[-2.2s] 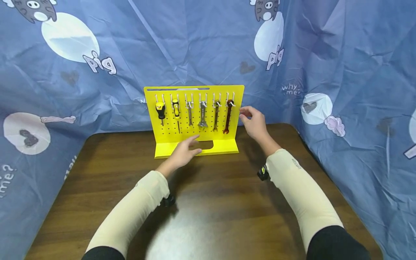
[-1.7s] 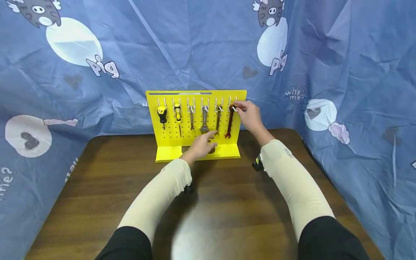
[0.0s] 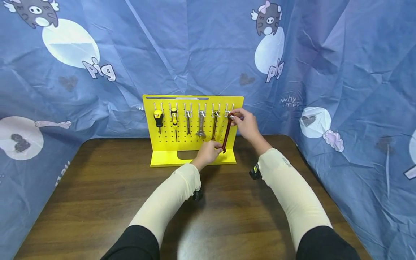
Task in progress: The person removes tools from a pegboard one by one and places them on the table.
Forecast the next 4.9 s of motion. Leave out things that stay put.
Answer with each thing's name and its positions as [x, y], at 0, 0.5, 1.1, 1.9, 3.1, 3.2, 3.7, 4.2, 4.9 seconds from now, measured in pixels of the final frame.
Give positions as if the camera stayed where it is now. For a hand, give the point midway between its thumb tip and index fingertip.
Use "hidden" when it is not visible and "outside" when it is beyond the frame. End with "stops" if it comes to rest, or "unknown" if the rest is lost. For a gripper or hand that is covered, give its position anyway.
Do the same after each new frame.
red combination wrench: [228, 133] [229, 137] [231, 143] [235, 167] [235, 185] [235, 186] [235, 187] stops
left hand: [221, 149] [223, 153] [225, 159] [232, 184] [231, 199] stops
right hand: [228, 115] [230, 117] [230, 119] [230, 142] [230, 161] [230, 162] [229, 165] [227, 168] [226, 164]

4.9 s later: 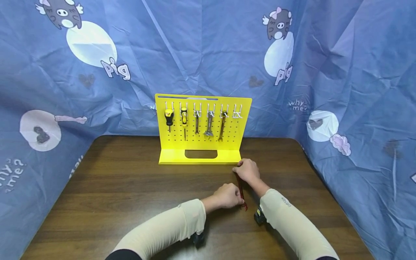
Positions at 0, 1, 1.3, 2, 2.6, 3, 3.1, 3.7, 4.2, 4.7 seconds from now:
gold combination wrench: [222, 126] [222, 126] [222, 127] [223, 131] [223, 133] [224, 135] [224, 135] [228, 148] [229, 170] [228, 183]
left hand: [237, 199] [216, 148] [216, 143] [215, 145] [218, 146] [220, 151] [221, 151] [226, 165] [226, 183] [226, 193]
right hand: [232, 165] [221, 117] [220, 115] [221, 116] [222, 117] [222, 118] [223, 117] [226, 128] [226, 150] [224, 163]

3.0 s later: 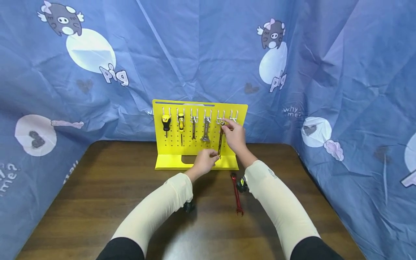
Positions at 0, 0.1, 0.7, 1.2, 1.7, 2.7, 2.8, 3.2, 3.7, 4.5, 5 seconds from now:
gold combination wrench: [220, 140] [221, 140] [224, 153] [226, 175] [225, 188] [224, 192] stops
left hand: [217, 155] [218, 155] [222, 169] [223, 187] [223, 198] [222, 206] [222, 205] [222, 206] [221, 196] [202, 143] [200, 143]
right hand: [219, 123] [220, 122] [222, 133] [222, 155] [221, 168] [221, 173] [221, 173] [219, 173] [212, 137] [205, 121] [206, 122]

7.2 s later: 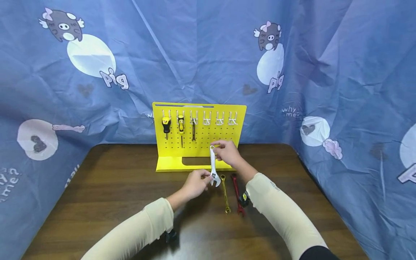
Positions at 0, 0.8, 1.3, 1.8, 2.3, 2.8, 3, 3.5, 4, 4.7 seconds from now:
silver adjustable wrench: [213, 166] [213, 187] [212, 190] stops
left hand: [211, 175] [208, 194] [208, 197] [208, 197] [208, 197] [203, 171] [198, 157] [191, 144] [191, 141] [196, 144]
right hand: [209, 146] [210, 168] [210, 172] [211, 177] [208, 175] [198, 140] [196, 130] [193, 125] stops

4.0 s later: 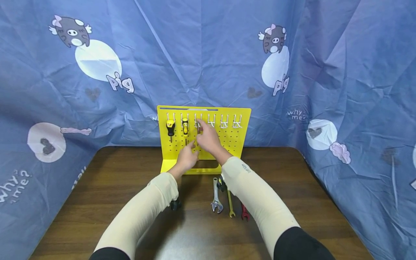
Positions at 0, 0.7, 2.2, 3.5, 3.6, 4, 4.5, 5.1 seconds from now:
small silver combination wrench: [198, 133] [199, 137] [204, 152] [202, 189] [202, 190] [203, 192] stops
left hand: [195, 144] [200, 146] [202, 164] [199, 199] stops
right hand: [197, 127] [197, 126] [202, 138] [201, 175] [201, 175] [201, 177] [202, 178] [203, 180]

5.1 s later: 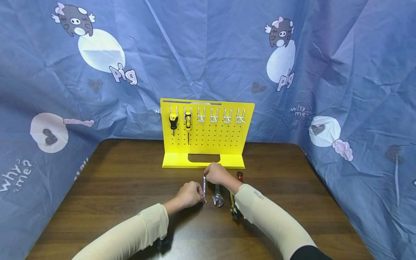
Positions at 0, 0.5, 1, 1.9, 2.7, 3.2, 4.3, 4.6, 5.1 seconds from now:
slim yellow and black screwdriver: [188, 126] [188, 126] [188, 126] [188, 126] [189, 130] [189, 133] [193, 162] [194, 175] [194, 186]
left hand: [201, 196] [201, 194] [193, 157] [188, 139] [189, 144] [190, 148] [192, 176] [193, 184] [193, 194]
right hand: [205, 174] [206, 174] [197, 147] [188, 119] [187, 119] [187, 119] [192, 147] [193, 158] [194, 169]

